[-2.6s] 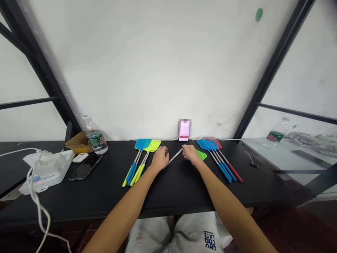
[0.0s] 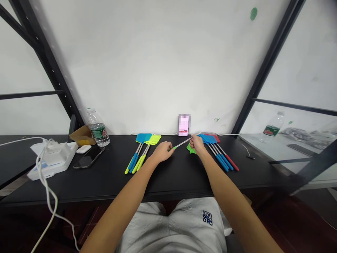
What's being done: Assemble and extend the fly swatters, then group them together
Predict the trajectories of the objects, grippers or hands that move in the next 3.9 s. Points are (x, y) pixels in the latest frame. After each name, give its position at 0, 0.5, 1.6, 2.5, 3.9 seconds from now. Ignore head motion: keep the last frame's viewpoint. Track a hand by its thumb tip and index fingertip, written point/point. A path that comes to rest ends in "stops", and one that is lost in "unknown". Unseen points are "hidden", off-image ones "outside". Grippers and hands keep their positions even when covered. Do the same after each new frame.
green swatter's telescopic metal rod: (183, 143) (179, 144) (180, 146) (182, 149) (182, 150)
left hand: (174, 150)/(171, 150) (176, 148)/(175, 153) (176, 150)/(173, 154) (178, 153)/(175, 157) (177, 154)/(175, 157)
right hand: (191, 136)/(196, 139) (182, 138)/(185, 144) (196, 134)/(200, 139) (195, 134)/(200, 139) unknown

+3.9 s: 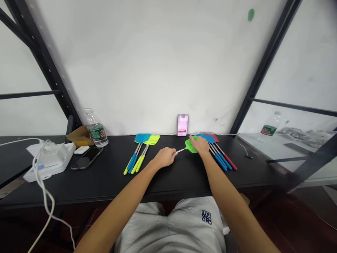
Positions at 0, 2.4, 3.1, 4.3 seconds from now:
green fly swatter head: hidden (209, 132) (195, 131) (198, 125)
green swatter's telescopic metal rod: (181, 150) (187, 143) (179, 142) (202, 142)
left hand: (176, 154)/(174, 157) (175, 150)/(173, 153) (173, 148)/(173, 151) (174, 145)/(173, 151)

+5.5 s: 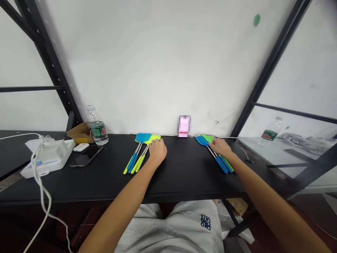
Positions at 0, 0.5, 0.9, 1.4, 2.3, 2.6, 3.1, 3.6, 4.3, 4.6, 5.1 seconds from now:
neon yellow fly swatter head: (154, 138) (155, 139) (157, 140) (165, 140) (181, 139) (181, 139) (181, 139) (181, 139) stops
neon yellow fly swatter handle: (140, 163) (141, 161) (142, 159) (143, 157) (157, 172) (157, 172) (157, 172) (157, 172) (158, 172) (159, 172) (160, 174)
yellow swatter's telescopic metal rod: (146, 149) hidden hidden hidden (171, 150) stops
left hand: (164, 146)/(162, 144) (153, 146)/(151, 144) (152, 146)/(150, 143) (160, 147)/(158, 148) (173, 149)/(173, 153) (174, 149)/(173, 153) (173, 149)/(173, 154) (174, 149)/(173, 154) (175, 148)/(174, 154) (175, 147)/(174, 155) (177, 146)/(171, 155)
right hand: (210, 144)/(212, 149) (166, 150)/(169, 152) (170, 149)/(172, 153) (171, 147)/(172, 153) (174, 142)/(174, 148) (174, 142)/(173, 147) (174, 142)/(173, 147) (175, 141)/(173, 146) (175, 140)/(174, 145) (175, 139)/(175, 144) (179, 136)/(179, 142)

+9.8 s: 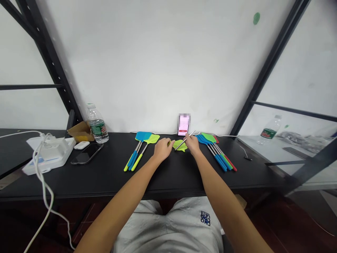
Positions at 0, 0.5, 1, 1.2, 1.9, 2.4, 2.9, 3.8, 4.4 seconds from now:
yellow swatter's telescopic metal rod: hidden (182, 143) (178, 139) (177, 137) (178, 136) (188, 132) (193, 131) (189, 132) (182, 132)
left hand: (174, 141)/(170, 147) (173, 138)/(169, 144) (173, 143)/(169, 147) (171, 145)/(168, 147) (171, 148)/(167, 149) (172, 149)/(170, 150) stops

